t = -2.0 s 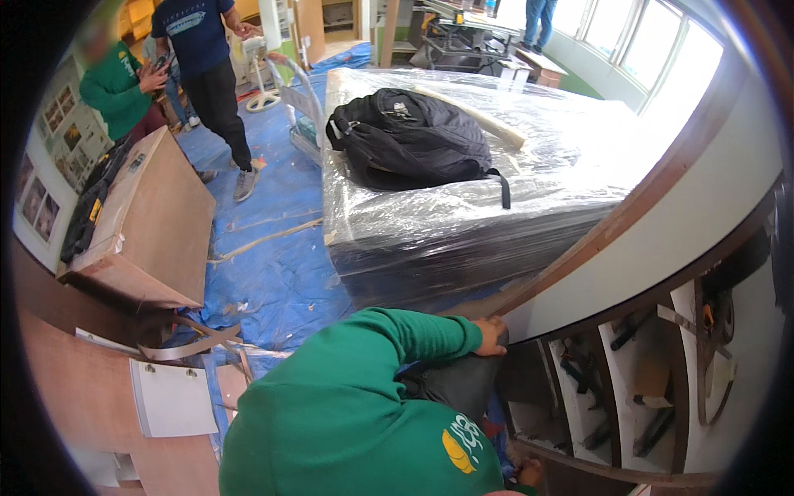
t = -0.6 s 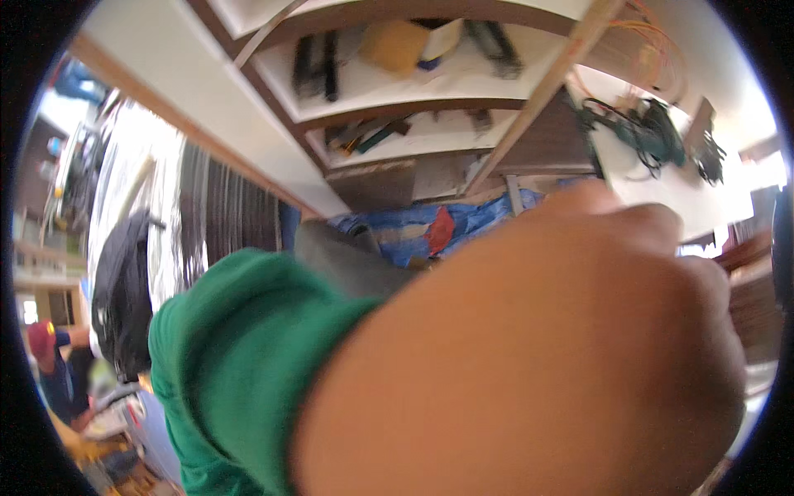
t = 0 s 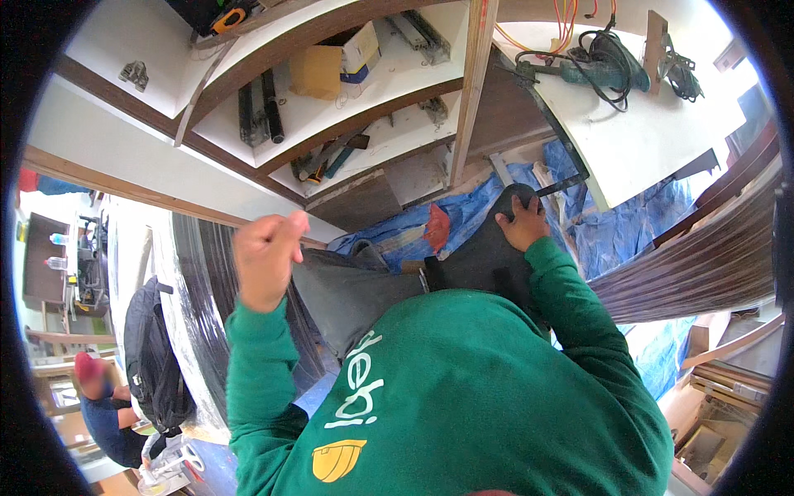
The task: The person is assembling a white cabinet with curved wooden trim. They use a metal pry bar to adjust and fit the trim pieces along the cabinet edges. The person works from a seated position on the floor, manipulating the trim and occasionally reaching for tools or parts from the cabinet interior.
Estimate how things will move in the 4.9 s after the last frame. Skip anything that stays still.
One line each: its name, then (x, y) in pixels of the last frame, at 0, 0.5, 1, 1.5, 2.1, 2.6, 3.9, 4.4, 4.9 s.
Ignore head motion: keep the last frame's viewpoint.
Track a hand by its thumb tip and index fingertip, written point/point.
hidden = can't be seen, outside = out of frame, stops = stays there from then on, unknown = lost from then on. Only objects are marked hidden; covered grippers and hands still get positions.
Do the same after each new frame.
left hand: (296, 225)/(300, 250) (319, 254)/(313, 273) (346, 273)/(338, 251) (351, 274)/(344, 258) (356, 277)/(348, 264) unknown
right hand: (499, 216)/(516, 194) (493, 210)/(515, 186) (497, 209)/(517, 187) (497, 210)/(517, 187) (499, 211)/(515, 192) (477, 190)/(483, 189) (455, 202)/(454, 197) (467, 209)/(469, 201) (476, 199)/(484, 204)

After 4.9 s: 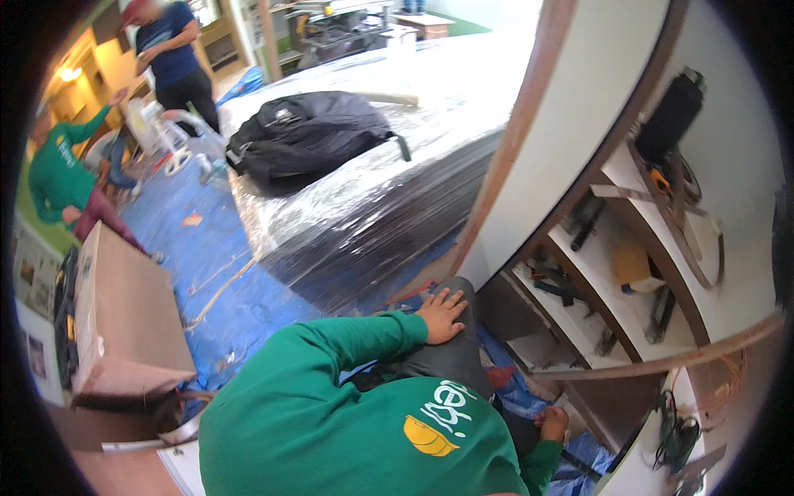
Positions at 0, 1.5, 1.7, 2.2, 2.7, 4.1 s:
left hand: (459, 327)/(463, 302) (471, 387)/(481, 387) (465, 388)/(471, 388) (569, 411)/(564, 403) outside (604, 436)/(596, 423)
right hand: (547, 405)/(545, 413) (534, 438)/(546, 445) (528, 446)/(534, 455) outside outside (375, 492)/(369, 485)

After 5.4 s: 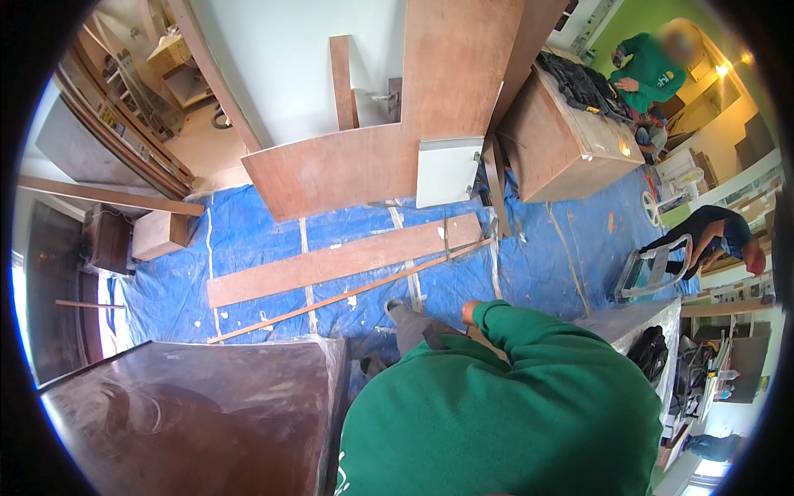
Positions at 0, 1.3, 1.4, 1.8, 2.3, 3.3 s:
left hand: (331, 404)/(340, 408) (356, 394)/(371, 393) (341, 389)/(357, 388) (267, 364)/(277, 361) (226, 361)/(238, 365) (133, 343)/(139, 352)
right hand: (464, 317)/(468, 319) (326, 225)/(329, 227) (325, 216)/(328, 218) (304, 229)/(314, 225) (184, 231)/(196, 236) (144, 233)/(148, 230)

